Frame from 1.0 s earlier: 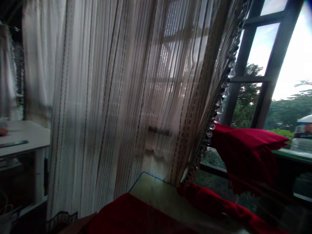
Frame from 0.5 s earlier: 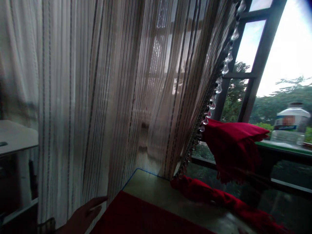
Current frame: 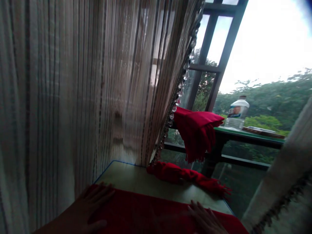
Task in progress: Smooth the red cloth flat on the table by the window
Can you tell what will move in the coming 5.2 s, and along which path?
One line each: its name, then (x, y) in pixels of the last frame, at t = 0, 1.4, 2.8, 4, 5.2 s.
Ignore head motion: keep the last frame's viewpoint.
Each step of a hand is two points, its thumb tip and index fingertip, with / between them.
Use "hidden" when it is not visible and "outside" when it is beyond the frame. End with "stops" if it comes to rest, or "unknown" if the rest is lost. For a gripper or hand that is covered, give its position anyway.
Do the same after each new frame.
long flat red cloth: (149, 216) (161, 229) (166, 233) (165, 232) (158, 224)
left hand: (104, 222)/(114, 192) (158, 223)/(159, 197) (163, 232)/(161, 199) (161, 228)/(161, 198) (142, 186)/(140, 182)
right hand: outside/(188, 209) (171, 232)/(171, 200) (171, 229)/(169, 203) (172, 229)/(169, 203) (188, 196)/(189, 196)

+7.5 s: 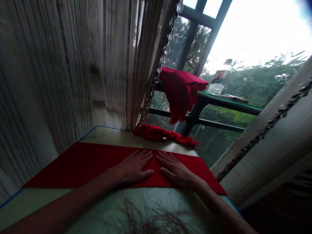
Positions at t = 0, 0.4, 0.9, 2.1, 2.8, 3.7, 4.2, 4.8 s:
long flat red cloth: (139, 168) (140, 168) (141, 170) (144, 170) stops
right hand: (160, 169)/(156, 156) (163, 166)/(160, 153) (163, 173)/(159, 159) (166, 170)/(163, 160) (167, 170)/(163, 161) (163, 172)/(162, 155) stops

